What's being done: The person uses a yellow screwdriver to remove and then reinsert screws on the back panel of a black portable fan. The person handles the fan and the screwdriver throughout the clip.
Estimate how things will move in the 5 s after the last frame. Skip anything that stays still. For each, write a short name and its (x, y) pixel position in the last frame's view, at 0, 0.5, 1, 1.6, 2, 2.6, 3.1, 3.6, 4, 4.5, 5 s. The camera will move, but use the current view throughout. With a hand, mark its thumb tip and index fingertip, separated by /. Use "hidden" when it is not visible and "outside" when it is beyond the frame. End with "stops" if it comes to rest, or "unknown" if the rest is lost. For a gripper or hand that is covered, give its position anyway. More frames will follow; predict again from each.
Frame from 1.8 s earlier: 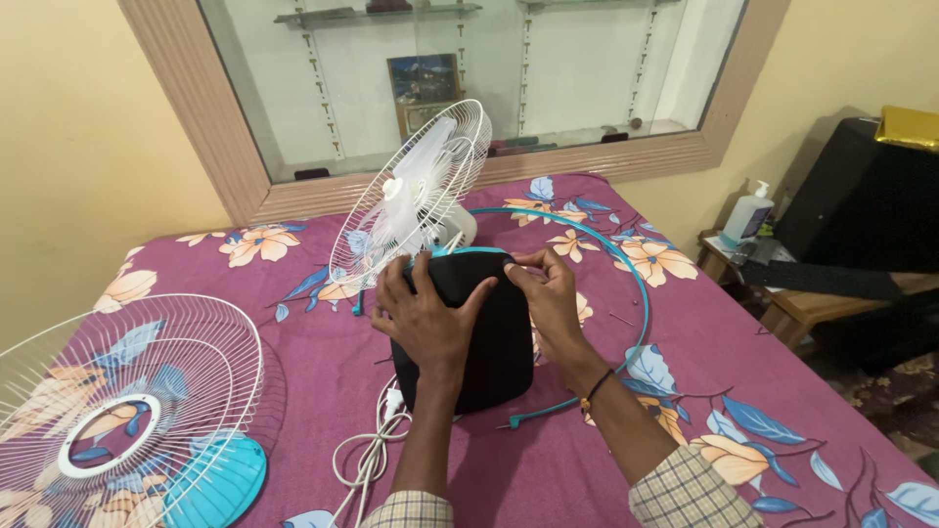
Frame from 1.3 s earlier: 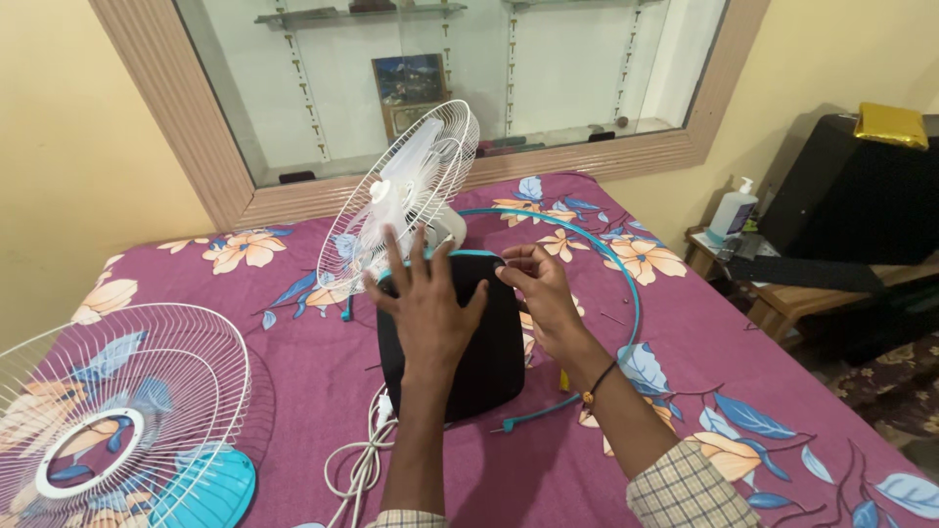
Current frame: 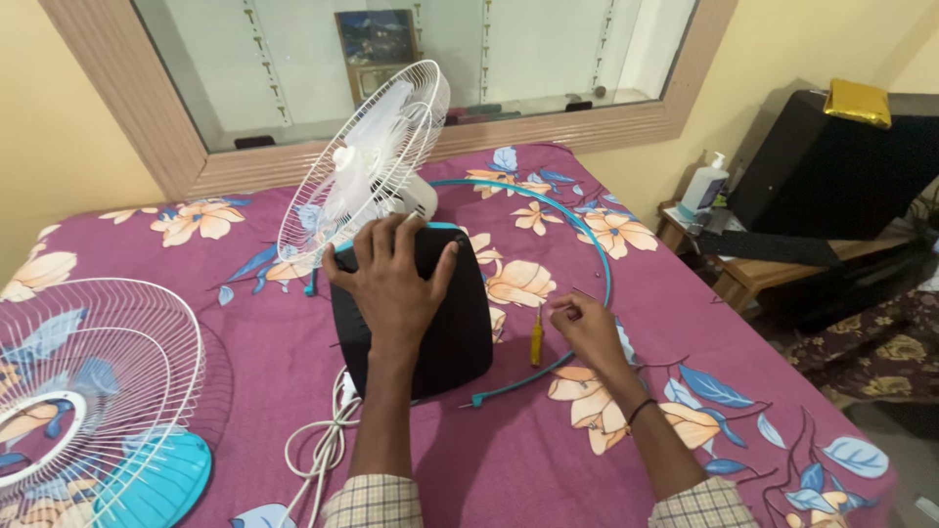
yellow screwdriver: (537, 339) (543, 325) (509, 279) (498, 280) (492, 276) (499, 271) (496, 270) (504, 267) (506, 278) (537, 267) (505, 286)
left hand: (452, 244)/(418, 220) (449, 247)/(415, 223) (457, 245)/(421, 221) (458, 246)/(422, 222) (465, 273)/(420, 221) (470, 276)/(436, 217) (468, 275)/(434, 224) (471, 274)/(438, 220) (474, 273)/(442, 218) (469, 276)/(437, 221) (463, 278)/(426, 223)
right hand: (552, 315)/(552, 308) (540, 328)/(544, 313) (519, 291)/(513, 268) (507, 291)/(506, 271) (503, 285)/(503, 268) (500, 280)/(502, 258) (490, 276)/(492, 261) (502, 257)/(506, 253) (517, 265)/(510, 267) (528, 271)/(538, 249) (501, 295)/(502, 275)

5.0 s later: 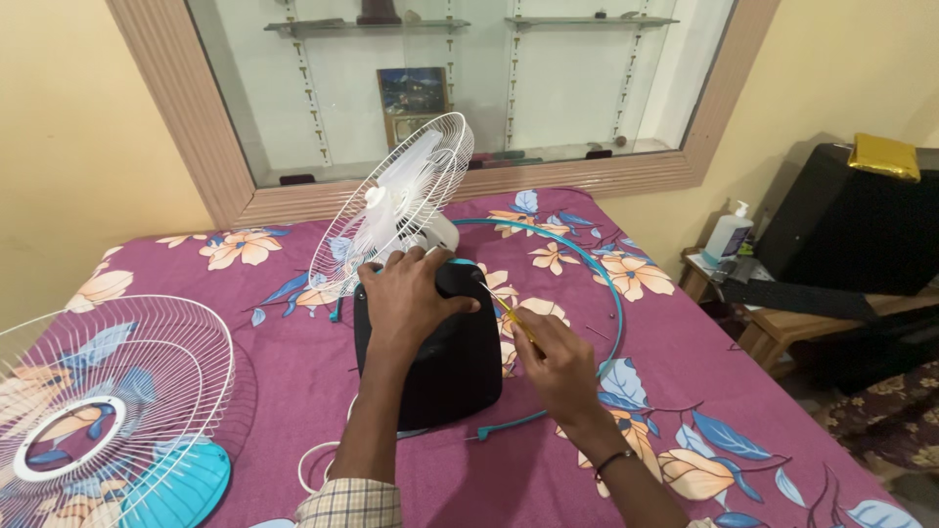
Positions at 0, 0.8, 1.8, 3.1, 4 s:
yellow screwdriver: (512, 317) (505, 305) (534, 302) (514, 300) (510, 299)
right hand: (514, 329)/(515, 310) (505, 325)/(507, 308) (539, 309)/(531, 297) (517, 318)/(515, 295) (514, 312)/(516, 297)

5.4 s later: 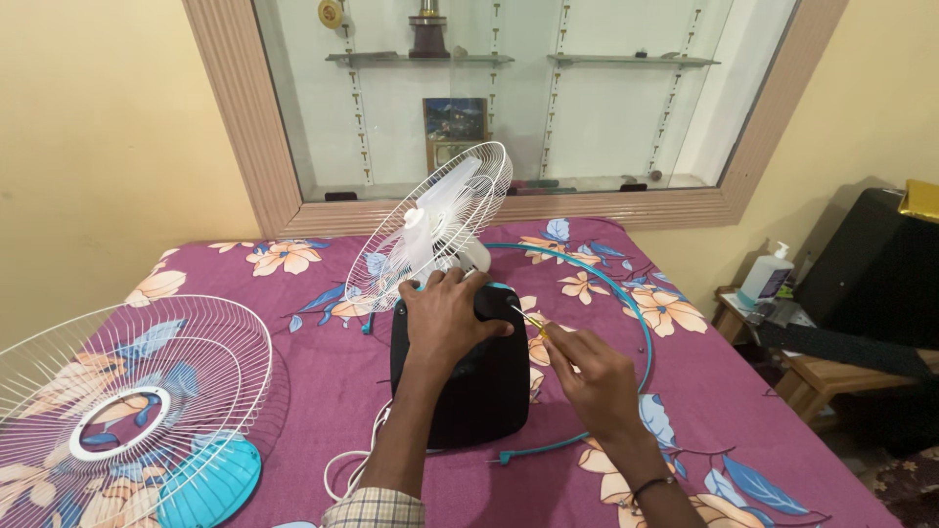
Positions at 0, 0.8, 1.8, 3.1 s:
yellow screwdriver: (543, 330) (545, 317) (543, 311) (570, 340)
right hand: (547, 347)/(546, 323) (559, 339)/(547, 318) (567, 334)/(544, 310) (563, 341)/(564, 330)

